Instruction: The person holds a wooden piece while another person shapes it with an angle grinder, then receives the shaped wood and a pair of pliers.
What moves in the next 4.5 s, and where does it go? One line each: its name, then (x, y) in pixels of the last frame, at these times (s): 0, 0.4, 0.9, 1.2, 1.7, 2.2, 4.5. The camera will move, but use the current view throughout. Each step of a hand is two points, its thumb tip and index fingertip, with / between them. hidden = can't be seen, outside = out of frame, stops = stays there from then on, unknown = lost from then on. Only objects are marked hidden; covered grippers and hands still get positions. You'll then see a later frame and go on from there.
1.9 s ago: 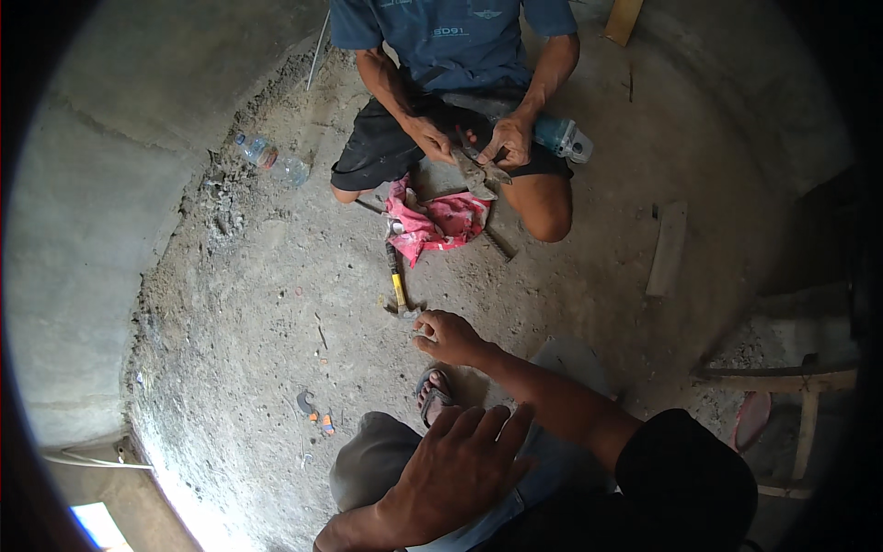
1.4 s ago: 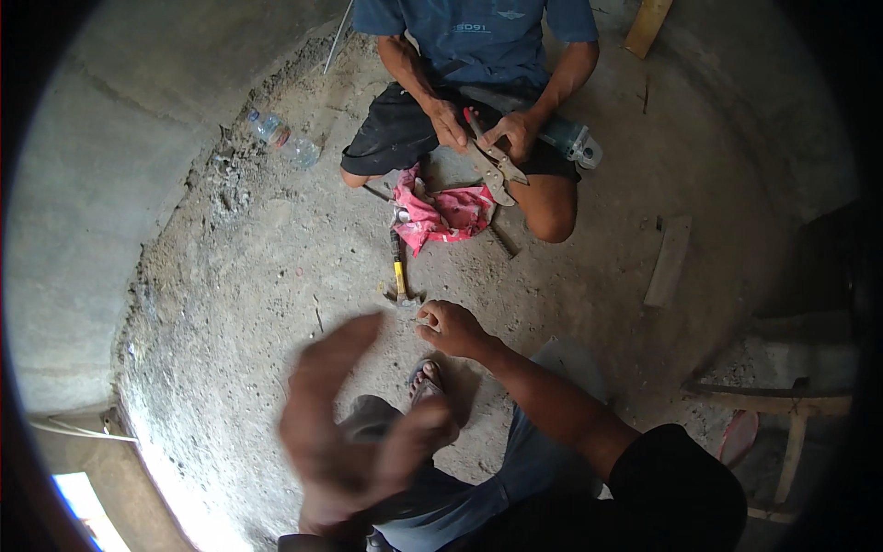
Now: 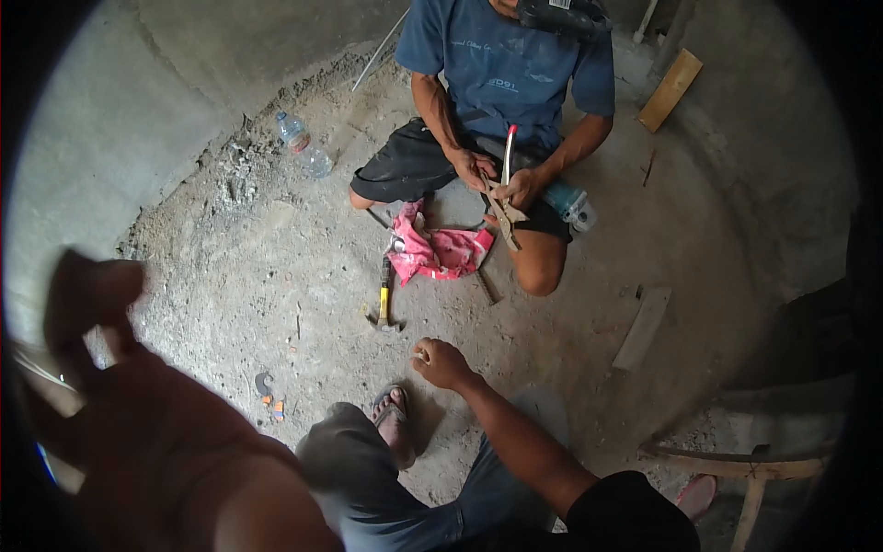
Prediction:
left hand: (308, 349)/(193, 232) (488, 465)/(506, 403) (476, 461)/(493, 407) (476, 461)/(496, 406) (478, 461)/(499, 408) (478, 461)/(500, 408) (483, 465)/(509, 411)

